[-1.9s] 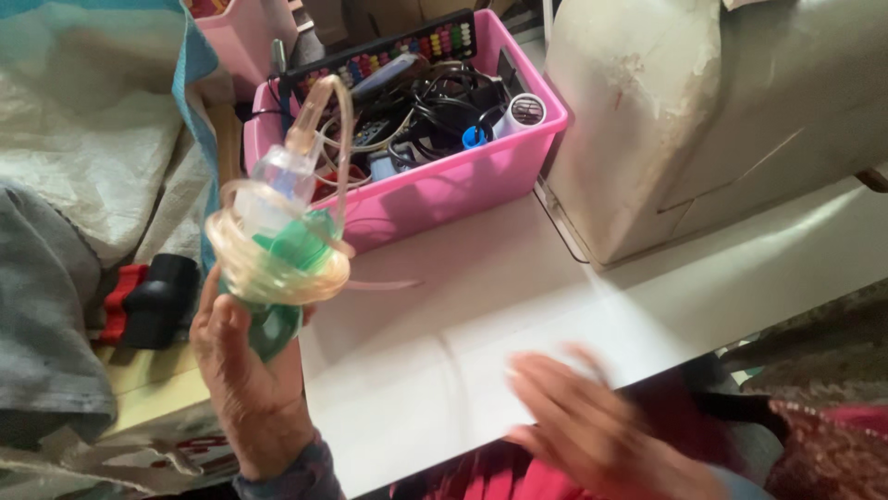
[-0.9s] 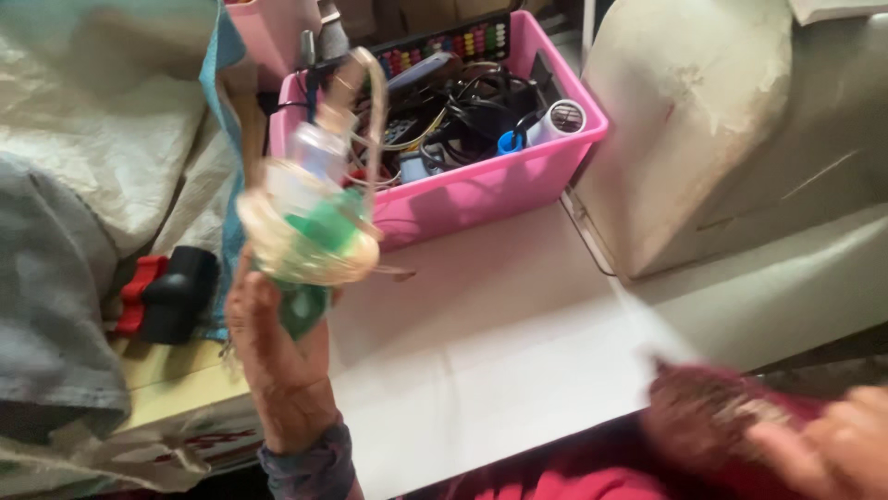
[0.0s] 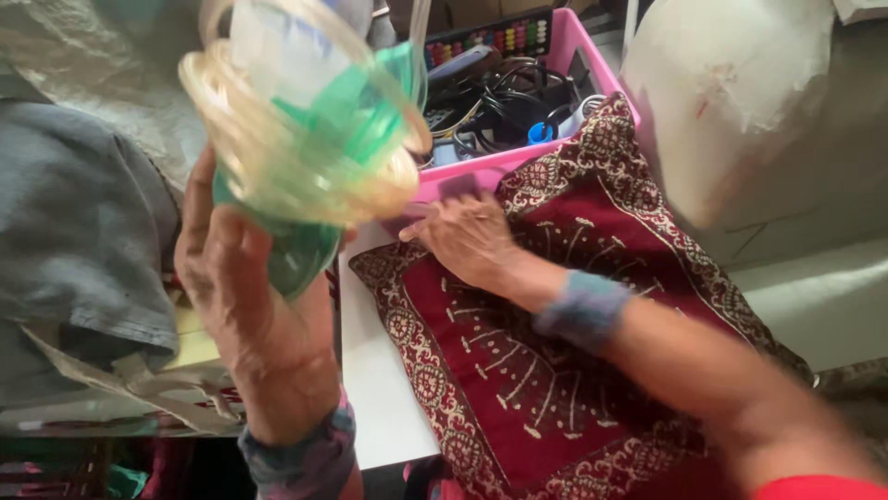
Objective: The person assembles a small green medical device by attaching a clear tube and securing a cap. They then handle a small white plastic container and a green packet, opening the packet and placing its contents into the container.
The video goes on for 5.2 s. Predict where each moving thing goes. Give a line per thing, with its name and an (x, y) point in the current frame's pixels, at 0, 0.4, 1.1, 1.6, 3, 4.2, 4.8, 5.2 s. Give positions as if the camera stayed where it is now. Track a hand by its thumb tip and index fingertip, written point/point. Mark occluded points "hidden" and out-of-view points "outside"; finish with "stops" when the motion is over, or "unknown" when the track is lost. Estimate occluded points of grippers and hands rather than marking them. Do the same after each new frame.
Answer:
green nebulizer mask with clear tubing: (312, 139) (343, 158) (532, 151) (534, 211) (522, 216) (548, 256) (521, 273) (480, 214)
maroon patterned cushion: (569, 347) (570, 322) (542, 363) stops
left hand: (238, 231)/(248, 147) (276, 234)/(268, 149) (468, 181)/(489, 118) (483, 228)/(490, 191) (493, 215)/(499, 204) (515, 270)/(520, 239) (469, 265)/(505, 241) (435, 224)/(458, 201)
right hand: (419, 232)/(428, 209) (514, 383)/(533, 361) (666, 123)/(667, 109) (568, 226)/(530, 246) (548, 265)/(557, 282) (598, 252)/(598, 228) (548, 215)/(534, 227) (523, 217)/(503, 228)

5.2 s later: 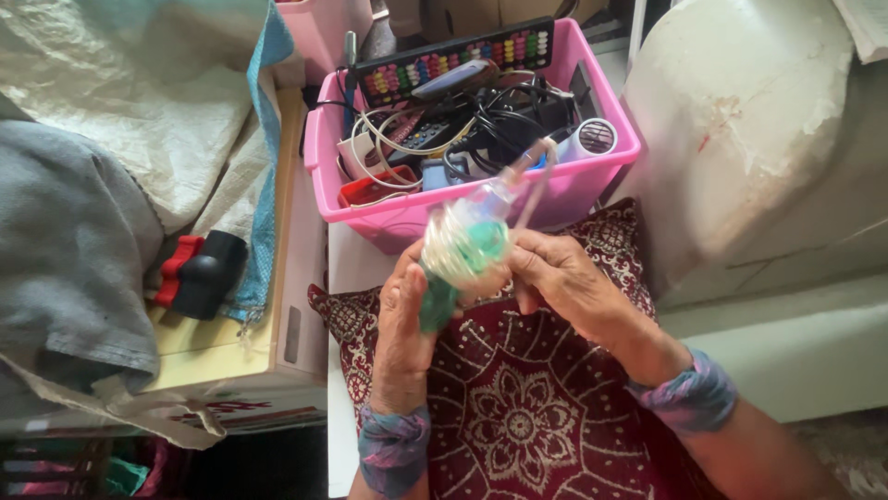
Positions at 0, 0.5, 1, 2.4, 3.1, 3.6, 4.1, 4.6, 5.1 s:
green nebulizer mask with clear tubing: (465, 250) (500, 244) (486, 260) (483, 247) (512, 329) (533, 312) (482, 252) (530, 278) (521, 277)
left hand: (413, 265)/(443, 234) (471, 270)/(472, 227) (460, 297)/(466, 228) (474, 288)/(438, 212) (451, 321)/(508, 281) (488, 330)/(513, 285) (435, 281)/(451, 239) (524, 339)/(501, 258) (514, 332)/(495, 254)
right hand: (510, 253)/(491, 262) (529, 272)/(510, 249) (519, 312)/(513, 231) (675, 231)/(749, 180) (544, 303)/(530, 269) (640, 229)/(643, 217) (679, 245)/(653, 229) (606, 257)/(635, 224) (748, 225)/(787, 205)

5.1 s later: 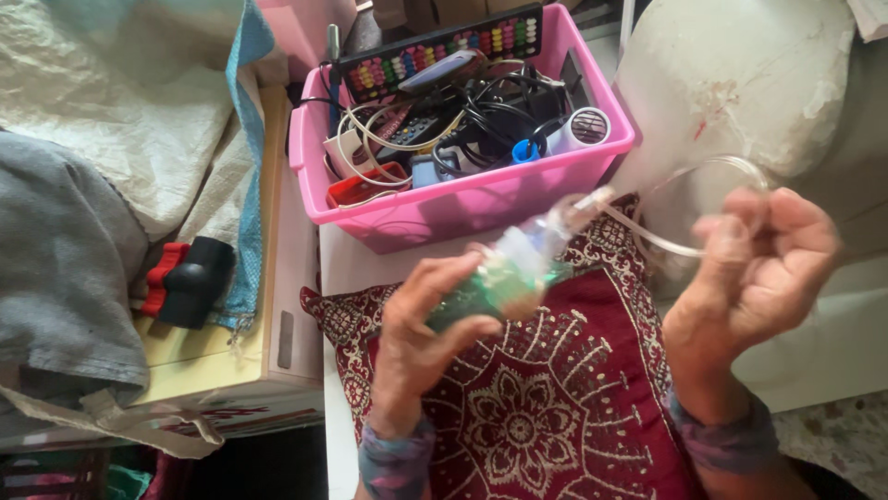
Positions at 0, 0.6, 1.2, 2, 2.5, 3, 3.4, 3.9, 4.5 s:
green nebulizer mask with clear tubing: (511, 278) (518, 292) (513, 306) (455, 255) (466, 275) (447, 262) (482, 273) (495, 299) (501, 300)
left hand: (505, 333)/(484, 254) (507, 334)/(492, 262) (501, 347)/(498, 281) (421, 282)/(422, 237) (425, 309)/(432, 252) (404, 301)/(415, 242) (429, 274)/(473, 271) (465, 329)/(477, 274) (500, 335)/(489, 263)
right hand: (737, 219)/(776, 198) (587, 260)/(582, 254) (617, 243)/(603, 232) (603, 265)/(626, 261) (878, 234)/(820, 253) (666, 272)/(672, 247) (515, 288)/(508, 260) (578, 253)/(600, 213) (499, 340)/(505, 253)

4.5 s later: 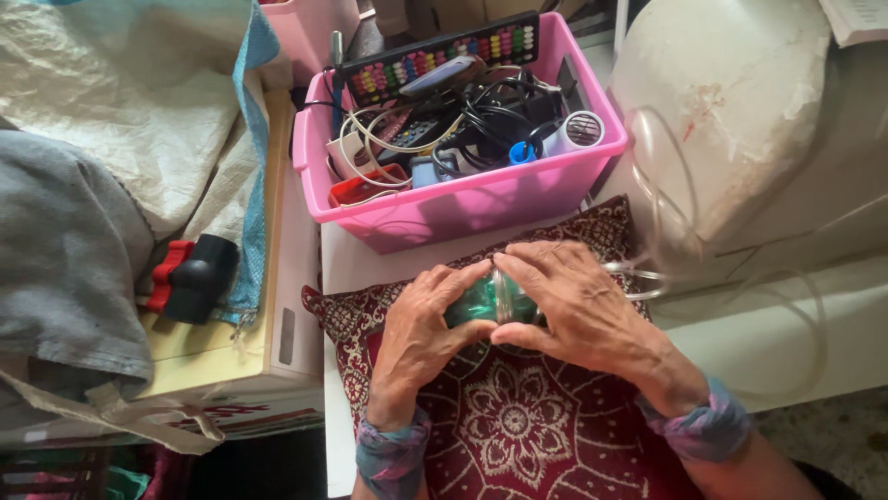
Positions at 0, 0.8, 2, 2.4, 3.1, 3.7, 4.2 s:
green nebulizer mask with clear tubing: (497, 296) (458, 284) (491, 332) (482, 288) (488, 331) (484, 290) (482, 295)
left hand: (496, 331)/(485, 260) (421, 315)/(429, 263) (442, 330)/(475, 293) (449, 305)/(456, 270) (440, 334)/(467, 297) (450, 311)/(453, 269) (462, 309)/(478, 267)
right hand: (495, 335)/(501, 250) (541, 274)/(543, 231) (513, 311)/(505, 278) (604, 251)/(601, 229) (532, 322)/(528, 241) (537, 278)/(525, 263) (535, 294)/(514, 262)

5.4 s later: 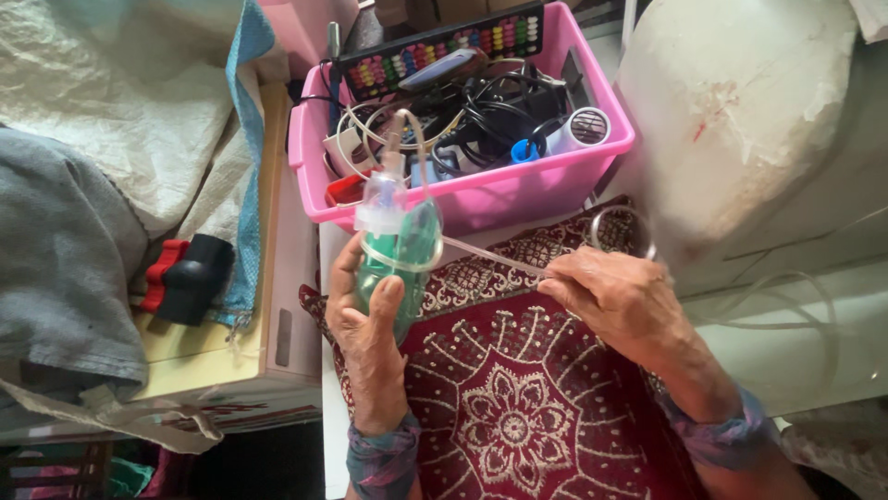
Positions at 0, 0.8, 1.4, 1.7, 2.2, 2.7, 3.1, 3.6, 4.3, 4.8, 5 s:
green nebulizer mask with clear tubing: (397, 250) (453, 259) (523, 345) (527, 368) (448, 283) (455, 258) (427, 251) (439, 257) (456, 255) (532, 352) (532, 369)
left hand: (394, 281)/(370, 237) (472, 294)/(425, 230) (505, 396)/(508, 320) (495, 412)/(513, 342) (410, 327)/(429, 244) (435, 290)/(433, 242) (427, 280)/(405, 233) (465, 283)/(412, 234) (472, 286)/(435, 247) (516, 391)/(518, 298) (490, 406)/(509, 275)
right hand: (544, 287)/(551, 275) (580, 279)/(616, 268) (574, 256)/(599, 230) (572, 272)/(579, 243) (526, 276)/(519, 253) (511, 317)/(516, 303) (550, 280)/(558, 279) (520, 337)/(519, 310) (524, 321)/(527, 297) (541, 295)/(558, 246) (537, 302)/(540, 278)

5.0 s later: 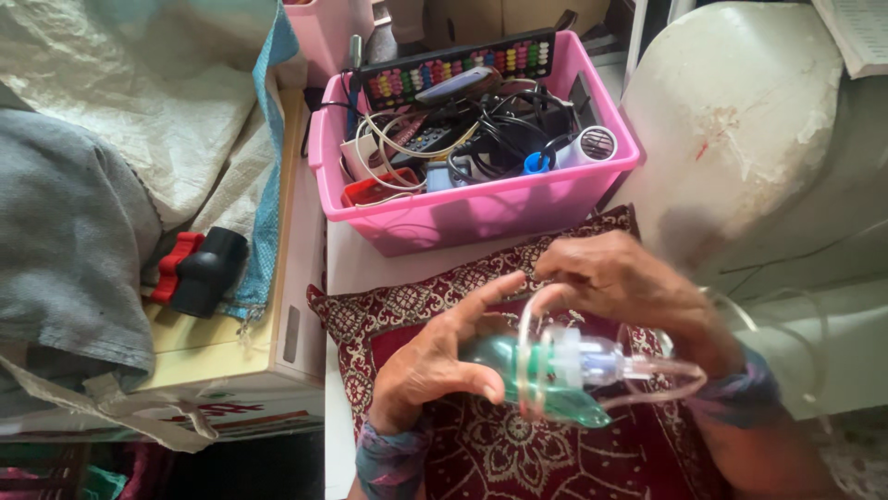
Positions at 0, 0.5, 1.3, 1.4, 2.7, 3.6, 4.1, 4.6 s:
green nebulizer mask with clear tubing: (541, 369) (455, 262) (418, 246) (414, 245) (535, 376) (490, 329) (373, 285) (392, 286)
left hand: (505, 400)/(522, 280) (445, 293)/(434, 240) (413, 272)/(378, 235) (385, 273)/(374, 231) (500, 397)/(526, 318) (462, 341)/(474, 291) (331, 301)/(359, 257) (363, 278)/(388, 240)
right hand: (546, 307)/(548, 285) (528, 312)/(531, 296) (608, 308)/(610, 283) (615, 283)/(617, 268) (545, 294)/(552, 274) (626, 328)/(590, 264) (838, 329)/(839, 306) (845, 337)/(854, 313)

